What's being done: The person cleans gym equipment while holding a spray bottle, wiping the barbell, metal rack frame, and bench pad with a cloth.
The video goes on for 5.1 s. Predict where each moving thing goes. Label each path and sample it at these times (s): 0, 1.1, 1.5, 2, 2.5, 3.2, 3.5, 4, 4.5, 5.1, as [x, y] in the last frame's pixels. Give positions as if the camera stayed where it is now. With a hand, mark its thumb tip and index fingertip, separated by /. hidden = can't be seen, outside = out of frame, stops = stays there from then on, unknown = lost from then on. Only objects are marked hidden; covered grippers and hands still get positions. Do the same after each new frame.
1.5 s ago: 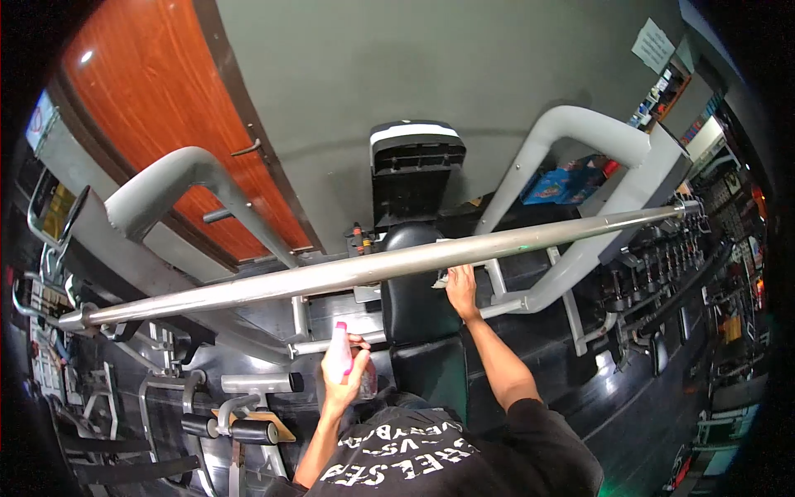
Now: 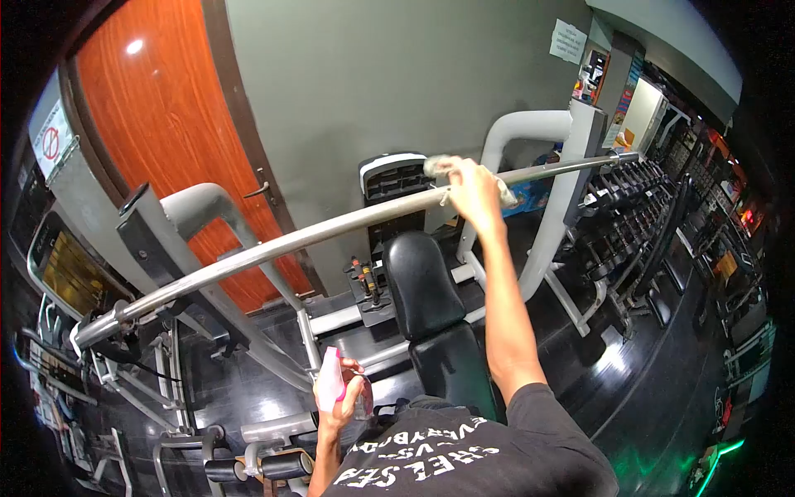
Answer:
spray bottle with pink nozzle: [340, 384] [407, 472] [435, 460] [450, 483] outside outside outside [446, 435] [436, 419] [437, 410]
beige cleaning cloth: [462, 175] [499, 459] [521, 469] [536, 467] [547, 486] outside [505, 465] [486, 343] [431, 348] [440, 337]
left hand: [358, 375]/[350, 360] [423, 467]/[418, 453] [453, 450]/[445, 446] [465, 477]/[458, 472] outside outside outside/[437, 493] [461, 433]/[454, 423] [450, 416]/[444, 407] [451, 408]/[445, 400]
right hand: [455, 168]/[447, 159] [519, 448]/[509, 441] [539, 462]/[531, 453] [556, 461]/[548, 452] [568, 481]/[561, 473] [543, 496]/[532, 487] [523, 462]/[509, 455] [487, 342]/[496, 333] [432, 356]/[424, 352] [448, 340]/[442, 335]

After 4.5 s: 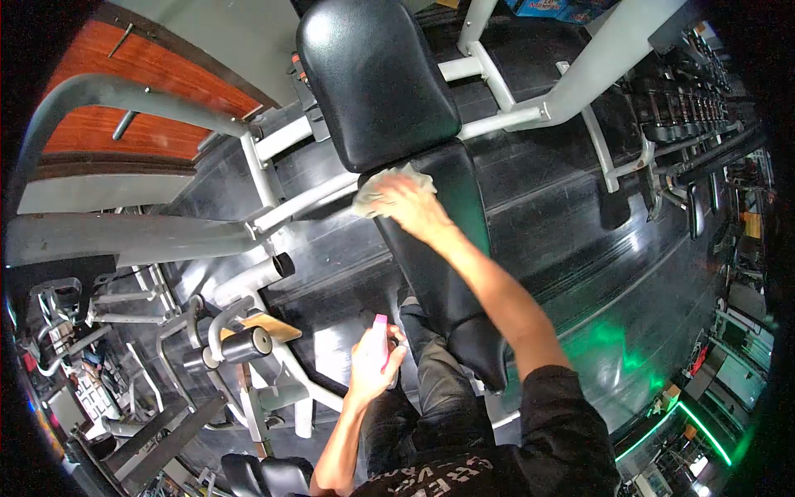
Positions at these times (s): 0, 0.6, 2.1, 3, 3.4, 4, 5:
spray bottle with pink nozzle: [379, 348] [378, 337] [392, 328] [349, 360] [350, 370] [337, 370] [329, 374]
beige cleaning cloth: [390, 190] [407, 171] [487, 217] [476, 241] [447, 167] [441, 188] [447, 259]
left hand: [404, 344]/[395, 325] [405, 334]/[396, 316] [413, 322]/[408, 308] [371, 358]/[362, 338] [371, 366]/[365, 351] [358, 367]/[349, 352] [352, 371]/[342, 357]
right hand: [391, 204]/[375, 198] [423, 176]/[411, 168] [486, 219]/[486, 217] [481, 248]/[480, 233] [448, 175]/[460, 155] [455, 206]/[446, 185] [454, 267]/[447, 250]

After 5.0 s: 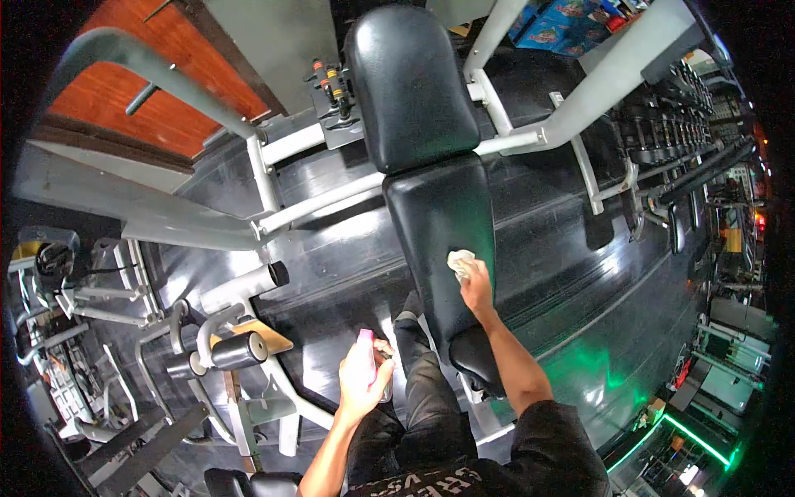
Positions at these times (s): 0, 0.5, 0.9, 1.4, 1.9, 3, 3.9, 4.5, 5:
spray bottle with pink nozzle: [366, 362] [368, 368] [355, 373] [356, 382] [350, 390] [340, 411] [334, 398] [324, 384] [353, 391]
beige cleaning cloth: [461, 262] [436, 180] [450, 268] [448, 202] [451, 256] [398, 185] [359, 173] [366, 195] [400, 240]
left hand: [391, 358]/[382, 343] [391, 365]/[383, 347] [377, 370]/[368, 353] [378, 378]/[369, 363] [374, 385]/[363, 370] [368, 403]/[358, 389] [359, 388]/[348, 377] [345, 372]/[334, 363] [375, 382]/[363, 369]
right hand: [467, 271]/[462, 254] [436, 204]/[432, 179] [453, 257]/[454, 243] [445, 206]/[466, 179] [456, 259]/[450, 242] [407, 202]/[395, 184] [376, 188]/[358, 176] [374, 203]/[365, 201] [391, 261]/[388, 250]

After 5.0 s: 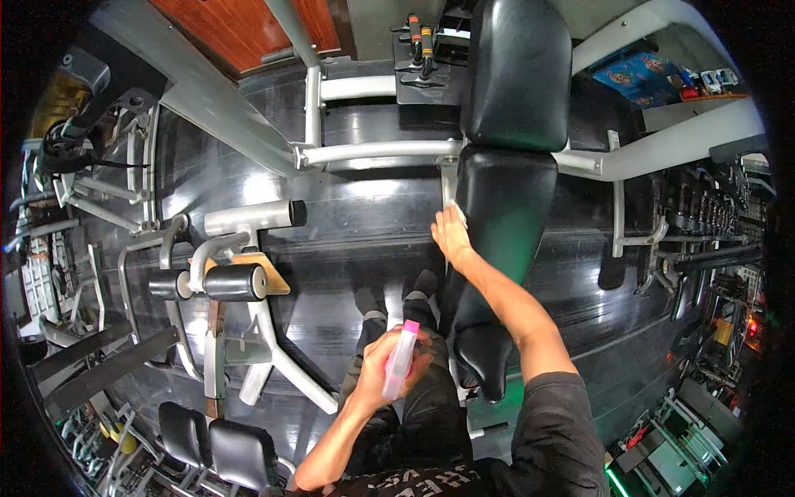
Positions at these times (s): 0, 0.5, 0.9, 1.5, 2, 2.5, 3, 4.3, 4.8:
spray bottle with pink nozzle: [400, 359] [381, 371] [401, 370] [418, 365] [445, 360] [460, 362] [486, 360] [522, 348] [529, 348]
beige cleaning cloth: [455, 214] [444, 236] [482, 192] [464, 286] [517, 188] [489, 283] [531, 200] [527, 277] [562, 161]
left hand: [427, 353]/[422, 336] [411, 368]/[406, 354] [427, 369]/[428, 354] [445, 365]/[446, 347] [471, 362]/[469, 347] [483, 362]/[485, 346] [509, 360]/[509, 342] [539, 351]/[540, 335] [545, 352]/[544, 335]
right hand: [440, 231]/[438, 220] [455, 239]/[442, 227] [481, 212]/[474, 192] [466, 301]/[462, 286] [512, 209]/[512, 184] [493, 292]/[496, 274] [527, 219]/[529, 195] [526, 290]/[531, 273] [559, 168]/[566, 159]

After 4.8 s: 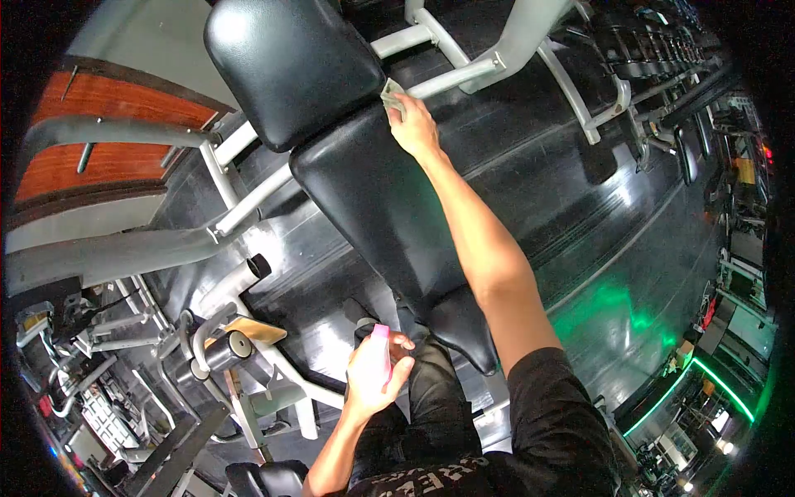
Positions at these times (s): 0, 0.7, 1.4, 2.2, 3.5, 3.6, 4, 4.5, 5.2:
spray bottle with pink nozzle: [378, 358] [378, 363] [298, 403] [291, 397] [316, 397] [317, 397] [328, 403] [327, 426] [334, 413]
beige cleaning cloth: [393, 96] [465, 237] [323, 300] [386, 260] [415, 233] [387, 254] [355, 307] [390, 342] [310, 244]
left hand: [411, 354]/[399, 335] [409, 362]/[396, 344] [323, 400]/[314, 384] [309, 394]/[299, 379] [333, 392]/[325, 377] [334, 391]/[326, 376] [348, 395]/[338, 380] [345, 427]/[338, 416] [347, 408]/[338, 402]
right hand: [391, 106]/[399, 89] [464, 242]/[466, 232] [325, 304]/[324, 284] [383, 272]/[384, 252] [411, 245]/[417, 228] [381, 266]/[382, 248] [356, 301]/[357, 288] [396, 336]/[387, 323] [321, 250]/[312, 242]

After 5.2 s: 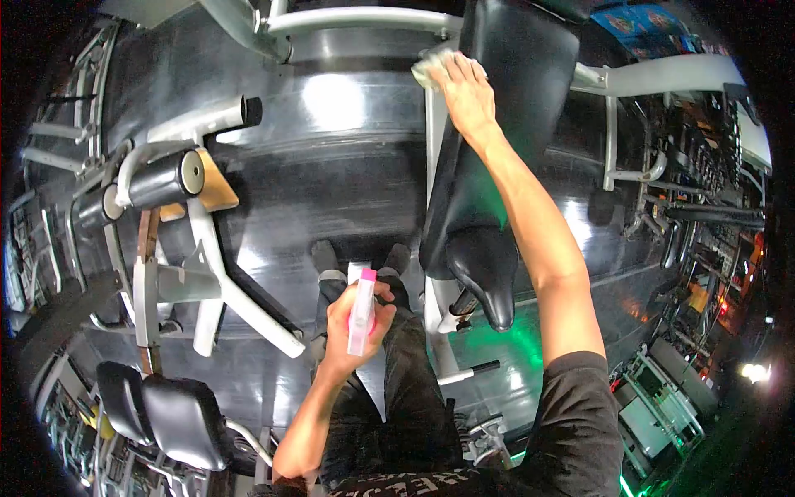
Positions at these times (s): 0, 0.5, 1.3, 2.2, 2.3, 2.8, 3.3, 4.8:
spray bottle with pink nozzle: [361, 308] [355, 311] [366, 319] [377, 352] [378, 355] [380, 352] [440, 340] [424, 352]
beige cleaning cloth: [434, 67] [420, 229] [420, 231] [446, 210] [444, 230] [512, 122] [472, 228] [492, 209]
left hand: [390, 304]/[385, 287] [376, 308]/[370, 293] [390, 315]/[386, 302] [405, 347]/[400, 330] [407, 350]/[401, 333] [415, 348]/[410, 327] [468, 331]/[462, 313] [450, 343]/[445, 325]
right hand: [445, 81]/[436, 67] [416, 238]/[414, 232] [422, 240]/[423, 233] [450, 227]/[443, 209] [448, 240]/[441, 225] [521, 146]/[520, 118] [478, 244]/[470, 226] [502, 215]/[515, 203]

